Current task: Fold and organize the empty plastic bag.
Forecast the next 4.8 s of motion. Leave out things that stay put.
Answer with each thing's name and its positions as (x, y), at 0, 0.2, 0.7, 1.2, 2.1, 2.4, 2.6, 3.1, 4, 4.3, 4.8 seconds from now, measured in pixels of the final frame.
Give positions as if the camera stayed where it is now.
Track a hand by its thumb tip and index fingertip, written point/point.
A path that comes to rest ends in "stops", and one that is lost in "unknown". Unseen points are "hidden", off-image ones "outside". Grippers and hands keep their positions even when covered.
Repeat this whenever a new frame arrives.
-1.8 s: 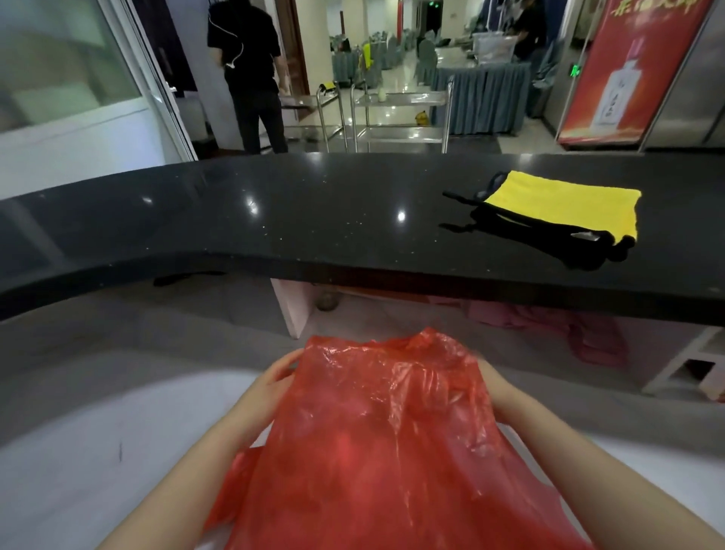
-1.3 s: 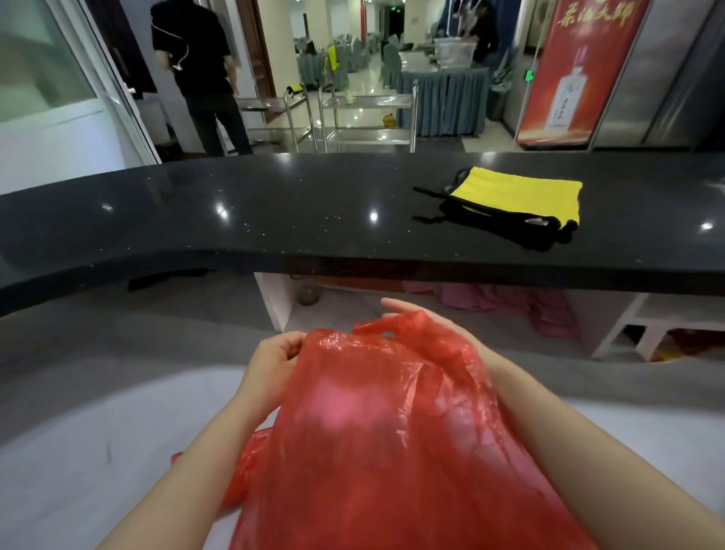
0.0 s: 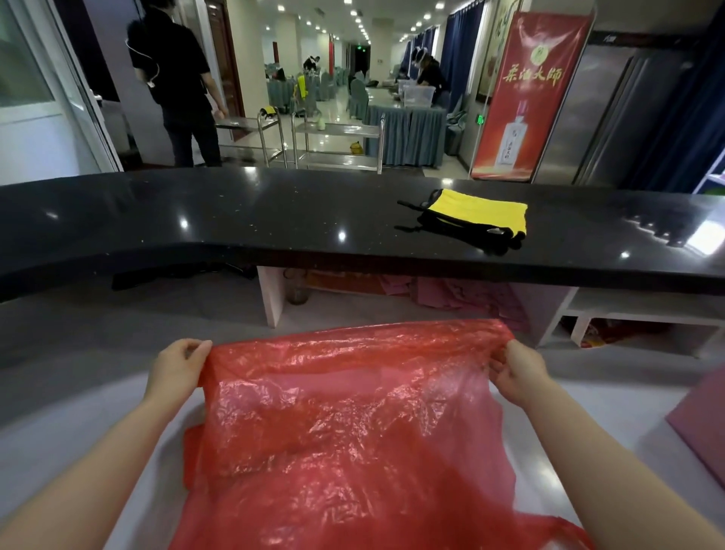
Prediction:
red plastic bag with handles: (357, 442) (360, 442) (347, 445) (350, 440) (347, 445) (340, 457) (338, 463) (331, 466) (356, 466) (366, 454) (388, 463)
left hand: (209, 341)/(210, 352) (223, 352)/(225, 368) (217, 338)/(220, 359) (228, 336)/(233, 338) (287, 365)/(284, 337) (302, 391)/(286, 359) (300, 392)/(281, 360) (234, 395)/(248, 366) (184, 509)/(188, 527) (206, 492)/(206, 497) outside/(276, 527)
right hand: (494, 349)/(485, 337) (480, 339)/(476, 327) (495, 339)/(502, 326) (480, 333)/(500, 325) (386, 347)/(391, 325) (343, 382)/(353, 346) (353, 379)/(363, 347) (351, 386)/(351, 360) (339, 484)/(361, 436) (361, 465)/(375, 421) (486, 488)/(476, 446)

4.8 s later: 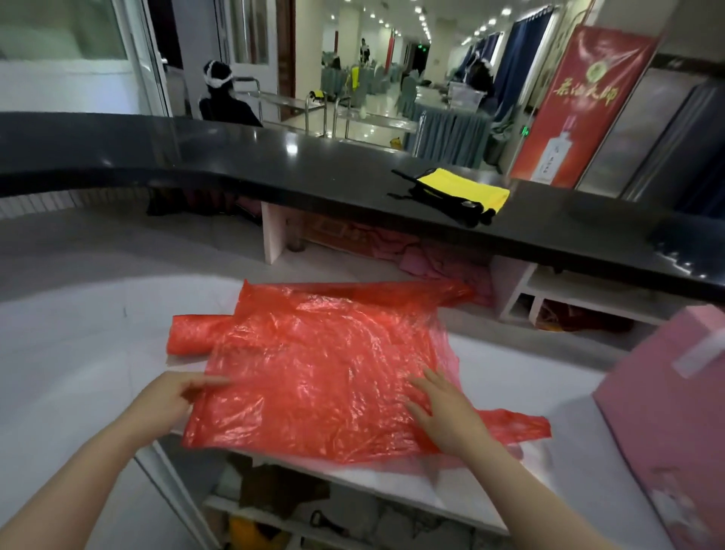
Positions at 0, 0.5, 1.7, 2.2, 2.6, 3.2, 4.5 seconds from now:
red plastic bag with handles: (334, 372) (362, 374) (287, 338) (265, 330) (267, 316) (373, 373) (386, 389)
left hand: (187, 399)/(232, 382) (232, 410)/(256, 390) (102, 331)/(108, 356) (95, 322)/(107, 338) (98, 313)/(108, 337) (233, 338)/(239, 353) (246, 367)/(254, 368)
right hand: (406, 399)/(408, 371) (431, 481)/(429, 409) (460, 353)/(461, 363) (364, 379)/(366, 360) (345, 344)/(353, 323) (459, 401)/(470, 414) (495, 425)/(498, 430)

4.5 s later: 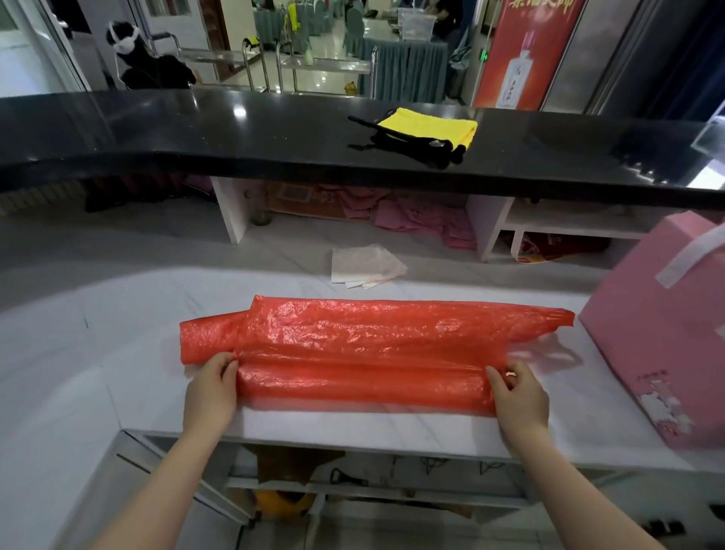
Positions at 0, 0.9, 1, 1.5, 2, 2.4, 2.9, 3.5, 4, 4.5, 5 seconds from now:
red plastic bag with handles: (379, 352) (378, 358) (375, 351) (384, 333) (397, 361) (398, 354) (408, 360) (409, 361) (415, 359) (416, 369) (415, 368)
left hand: (231, 358)/(240, 356) (228, 368)/(230, 365) (224, 362)/(228, 356) (223, 331)/(235, 329) (277, 392)/(267, 369) (269, 394)/(269, 376) (262, 392)/(270, 391) (266, 390)/(264, 379) (268, 389)/(271, 374) (285, 418)/(276, 383) (269, 405)/(279, 393)
right hand: (490, 366)/(494, 370) (500, 398)/(504, 375) (507, 388)/(514, 370) (524, 345)/(525, 334) (509, 410)/(523, 367) (517, 395)/(527, 381) (524, 412)/(541, 418) (530, 401)/(545, 416) (540, 394)/(552, 393) (544, 394)/(550, 384) (542, 404)/(552, 394)

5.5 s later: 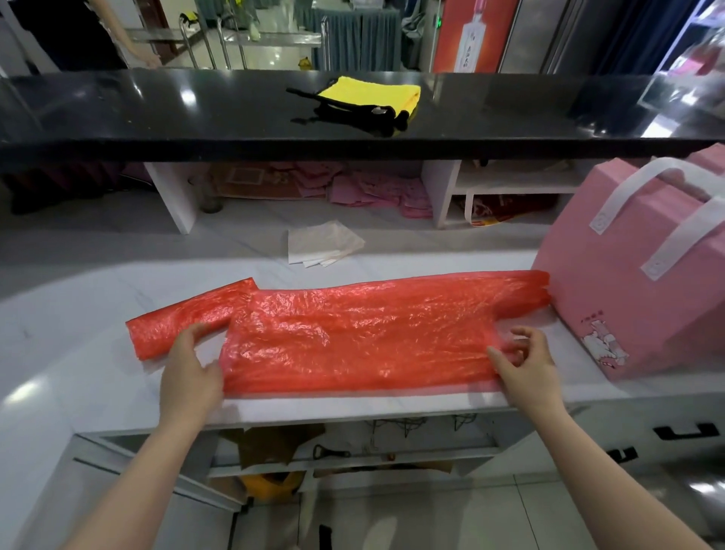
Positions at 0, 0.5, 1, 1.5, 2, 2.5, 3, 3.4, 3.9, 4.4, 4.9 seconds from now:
red plastic bag with handles: (368, 337) (369, 339) (365, 340) (360, 336) (361, 326) (353, 334) (351, 331) (348, 330) (315, 316) (315, 330) (329, 322)
left hand: (226, 348)/(207, 321) (317, 359)/(300, 314) (309, 334)/(305, 295) (307, 326)/(298, 288) (301, 318)/(284, 287) (300, 314)/(293, 281) (297, 316)/(285, 283) (292, 317)/(279, 285) (276, 323)/(251, 298) (251, 352)/(246, 317) (249, 369)/(273, 339)
right hand: (488, 348)/(509, 332) (396, 355)/(407, 310) (400, 352)/(419, 321) (355, 317)/(357, 285) (369, 283)/(373, 271) (393, 271)/(416, 292) (395, 296)/(396, 272) (430, 280)/(442, 260) (363, 331)/(380, 300) (299, 374)/(320, 332) (300, 449)/(326, 390)

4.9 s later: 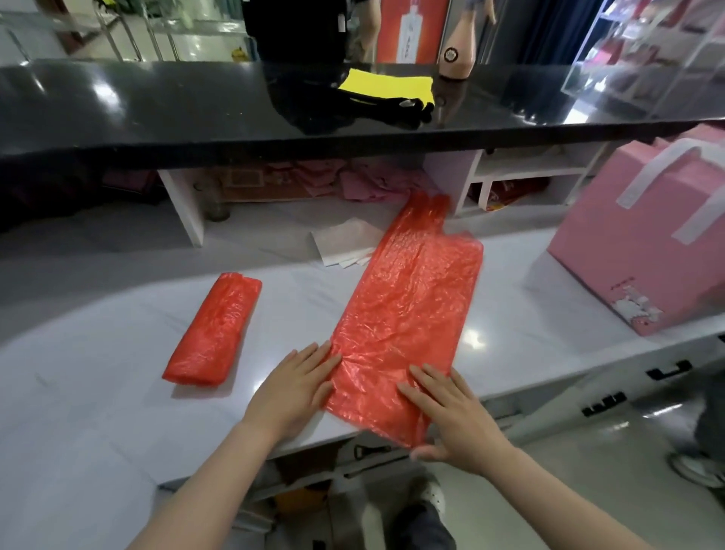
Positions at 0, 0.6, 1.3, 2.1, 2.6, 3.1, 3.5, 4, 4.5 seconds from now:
red plastic bag with handles: (402, 320) (422, 298) (447, 295) (497, 232) (509, 201) (501, 238) (487, 257) (465, 289) (460, 292)
left hand: (337, 380)/(340, 345) (347, 388)/(360, 373) (408, 375)/(410, 371) (445, 196)/(423, 234) (440, 158)/(470, 154) (445, 203)/(444, 219) (443, 229)/(425, 268) (425, 352)/(442, 339) (426, 353)/(420, 374)
right hand: (406, 450)/(405, 387) (450, 383)/(438, 357) (492, 361)/(495, 373) (553, 215)/(554, 211) (577, 175)/(581, 173) (563, 206)/(562, 211) (523, 280)/(531, 258) (510, 337)/(518, 325) (519, 342)/(529, 359)

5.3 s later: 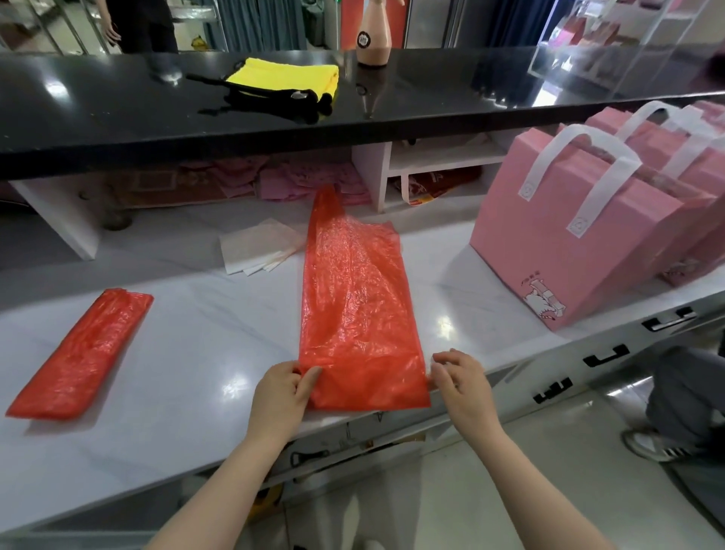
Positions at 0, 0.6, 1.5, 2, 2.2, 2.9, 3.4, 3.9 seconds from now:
left hand: (318, 362)/(312, 399) (320, 361)/(310, 393) (353, 391)/(350, 350) (344, 415)/(335, 365) (318, 384)/(326, 370) (322, 381)/(317, 340) (355, 396)/(344, 357) (311, 396)/(321, 376)
right hand: (428, 363)/(422, 383) (414, 365)/(421, 384) (379, 412)/(384, 353) (433, 382)/(405, 360) (420, 354)/(434, 378) (414, 364)/(411, 346) (407, 386)/(400, 346) (429, 372)/(413, 361)

